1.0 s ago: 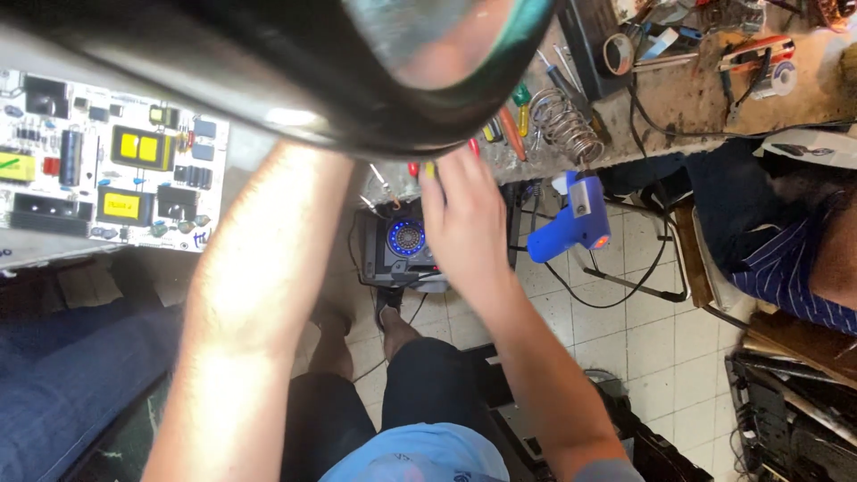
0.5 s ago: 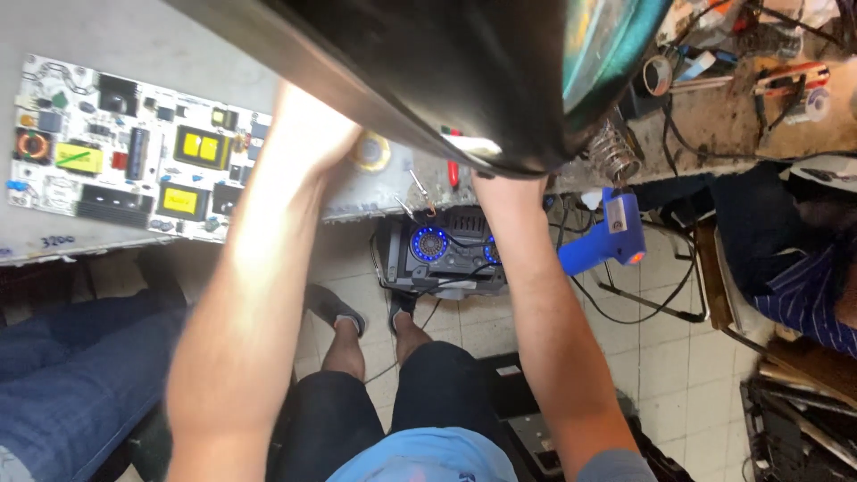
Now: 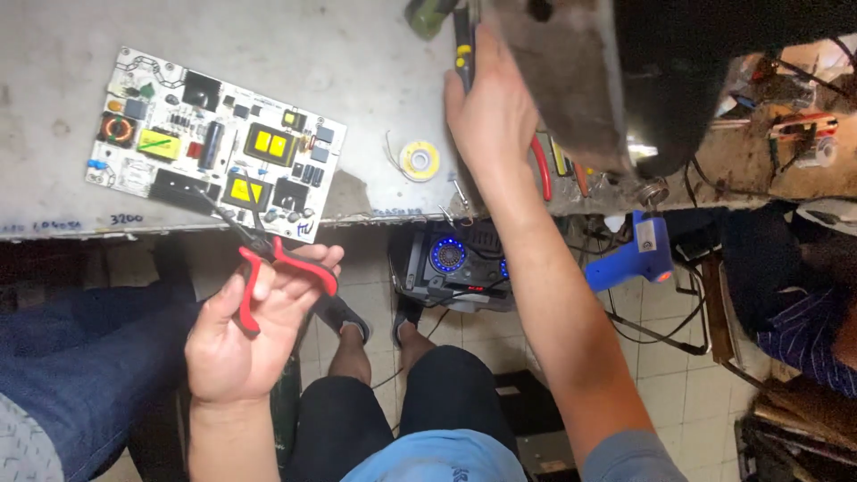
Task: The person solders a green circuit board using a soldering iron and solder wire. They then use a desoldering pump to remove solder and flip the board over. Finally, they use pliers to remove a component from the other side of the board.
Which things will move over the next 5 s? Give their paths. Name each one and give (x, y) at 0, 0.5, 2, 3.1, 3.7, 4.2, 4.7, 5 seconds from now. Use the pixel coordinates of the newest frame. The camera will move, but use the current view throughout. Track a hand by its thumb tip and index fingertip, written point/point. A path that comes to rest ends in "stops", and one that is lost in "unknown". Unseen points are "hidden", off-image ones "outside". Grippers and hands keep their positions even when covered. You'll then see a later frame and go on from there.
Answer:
white power supply circuit board: (214, 145) (191, 138) (192, 143) (191, 166) (191, 164) (200, 161) stops
red and black needle-nose pliers: (265, 252) (244, 229) (288, 235) (278, 254) (251, 253) (248, 244) (241, 234) (236, 231)
left hand: (237, 278)/(263, 305) (231, 235)/(256, 261) (275, 238)/(282, 281) (269, 256)/(298, 293) (260, 259)/(248, 293) (260, 260)/(237, 287) (247, 247)/(229, 275) (242, 247)/(219, 273)
right hand: (450, 77)/(472, 30) (280, 183)/(306, 98) (287, 209)/(300, 151) (272, 228)/(289, 176) (275, 227)/(294, 176) stops

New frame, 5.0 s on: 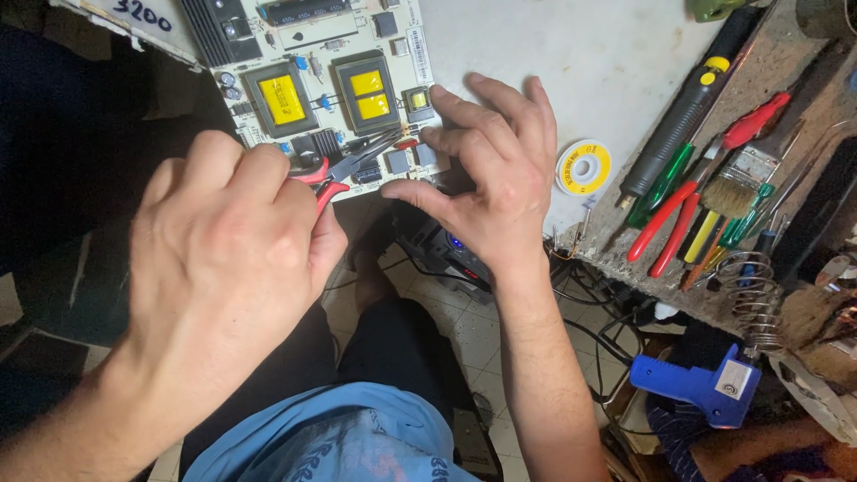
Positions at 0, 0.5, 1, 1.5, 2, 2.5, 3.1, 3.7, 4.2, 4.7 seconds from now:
white power supply circuit board: (320, 54) (315, 56) (315, 54) (336, 19) outside stops
red and black needle-nose pliers: (325, 177) (316, 184) (334, 211) (332, 239) (357, 266) (363, 281) (363, 277) (389, 225) (409, 212) (416, 236)
small electronic component with wire leads: (402, 131) (401, 131) (402, 137) (415, 165) (447, 206) (456, 217) (534, 213) (464, 233) stops
left hand: (324, 200)/(283, 224) (320, 206)/(281, 250) (328, 233)/(295, 286) (318, 262)/(298, 309) (333, 284)/(348, 325) (338, 297)/(340, 335) (349, 304)/(362, 330) (422, 272)/(419, 255) (435, 249)/(434, 245) (432, 251)/(430, 249)
right hand: (381, 194)/(435, 139) (380, 197)/(432, 140) (381, 197)/(433, 140) (448, 136)/(476, 96) (426, 235)/(453, 181) (430, 230)/(448, 210) (530, 223)/(506, 216) (466, 238)/(444, 223) (459, 245)/(439, 226) (451, 239)/(441, 227)

